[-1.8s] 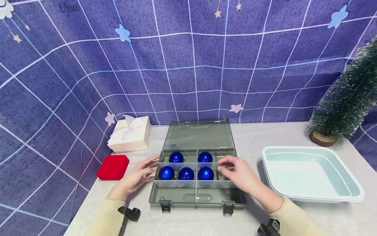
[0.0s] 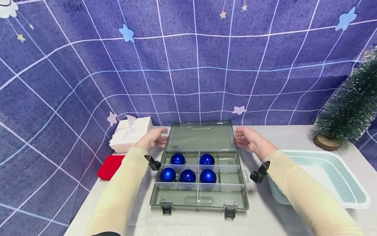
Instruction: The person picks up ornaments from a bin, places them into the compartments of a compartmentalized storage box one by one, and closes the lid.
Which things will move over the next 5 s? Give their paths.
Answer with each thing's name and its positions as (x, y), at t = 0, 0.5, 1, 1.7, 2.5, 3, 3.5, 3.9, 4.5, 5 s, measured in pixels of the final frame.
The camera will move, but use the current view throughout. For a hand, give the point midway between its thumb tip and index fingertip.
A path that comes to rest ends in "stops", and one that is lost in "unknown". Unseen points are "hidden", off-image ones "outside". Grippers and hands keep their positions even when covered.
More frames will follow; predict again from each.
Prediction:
translucent gray storage box with hinged lid: (199, 169) (200, 166) (199, 163) (198, 166) (198, 174) (199, 178) stops
left hand: (163, 131) (160, 126) (155, 123) (149, 127) (142, 143) (141, 163) (146, 187) (148, 192) (170, 188) (211, 209)
right hand: (230, 134) (231, 131) (235, 126) (240, 129) (244, 144) (248, 166) (245, 186) (243, 192) (244, 193) (248, 201)

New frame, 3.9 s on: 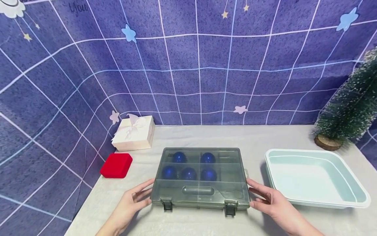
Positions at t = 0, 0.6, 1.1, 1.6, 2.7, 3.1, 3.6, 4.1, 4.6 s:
left hand: (149, 190) (172, 186) (212, 207) (212, 208) unknown
right hand: (244, 190) (245, 191) (248, 199) (236, 217) (231, 215) (227, 206) stops

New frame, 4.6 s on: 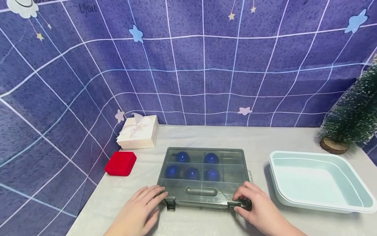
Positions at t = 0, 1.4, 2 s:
right hand: (230, 206) (170, 215) (165, 210)

